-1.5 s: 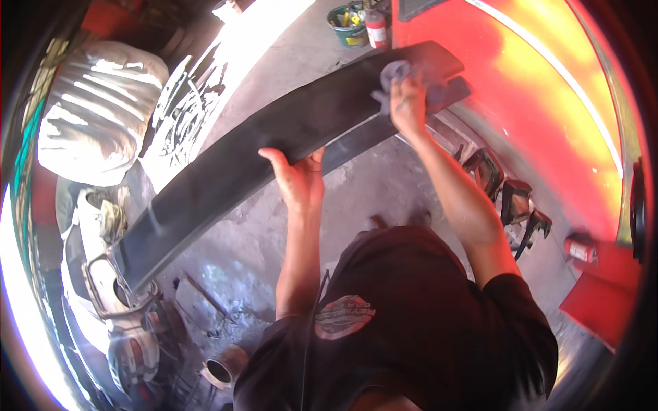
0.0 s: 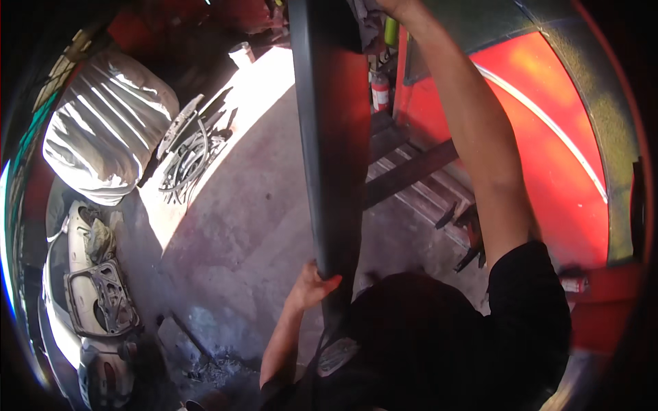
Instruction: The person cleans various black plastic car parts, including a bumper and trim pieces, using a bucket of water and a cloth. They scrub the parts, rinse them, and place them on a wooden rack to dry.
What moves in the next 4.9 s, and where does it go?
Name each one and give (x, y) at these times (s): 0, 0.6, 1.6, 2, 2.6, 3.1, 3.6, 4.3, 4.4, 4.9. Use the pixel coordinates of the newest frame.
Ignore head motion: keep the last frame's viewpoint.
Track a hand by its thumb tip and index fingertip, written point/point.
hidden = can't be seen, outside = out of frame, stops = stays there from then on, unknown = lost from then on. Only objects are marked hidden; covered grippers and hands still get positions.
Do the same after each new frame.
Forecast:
long black plastic trim panel: (335, 175) (389, 221) (422, 205) stops
long black plastic trim panel: (399, 179) (399, 179) (399, 179) (399, 179) (392, 180) (400, 176) (370, 201) (355, 226) (338, 222) (283, 198)
gray cleaning cloth: (370, 26) (456, 241) (442, 252) (415, 202) (418, 194) (398, 161) (400, 127) (395, 92) (364, 132) (321, 89)
left hand: (331, 284)/(333, 275) (382, 234)/(378, 228) (416, 201)/(413, 196) (418, 207)/(412, 209) (381, 189)/(376, 182) (386, 189)/(381, 186) (366, 239)/(360, 230) (342, 304)/(337, 290) (336, 295)/(331, 282) (301, 246)/(291, 235)
right hand: outside (463, 231)/(457, 230) (445, 253)/(440, 249) (420, 203)/(421, 203) (424, 206)/(420, 195) (400, 172)/(399, 160) (397, 142)/(399, 127) (384, 106)/(388, 96) (360, 148)/(364, 131) (312, 106)/(322, 95)

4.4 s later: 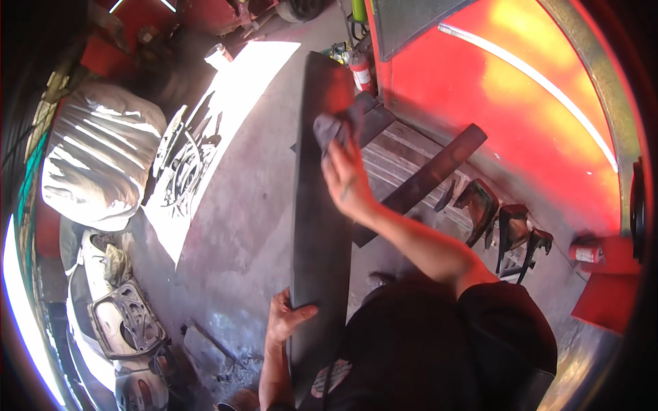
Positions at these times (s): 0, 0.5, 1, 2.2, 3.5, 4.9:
long black plastic trim panel: (323, 226) (265, 203) (233, 203) (201, 259) (191, 256) (197, 221)
gray cleaning cloth: (333, 129) (267, 94) (164, 182) (254, 247) (218, 272) (229, 255)
left hand: (318, 310)/(314, 296) (273, 269)/(266, 255) (157, 247)/(181, 211) (160, 302)/(162, 275) (156, 311)/(156, 281) (203, 282)/(219, 274)
right hand: (331, 148)/(332, 128) (261, 117)/(273, 99) (189, 214)/(173, 195) (261, 268)/(257, 254) (242, 289)/(222, 288) (248, 280)/(229, 263)

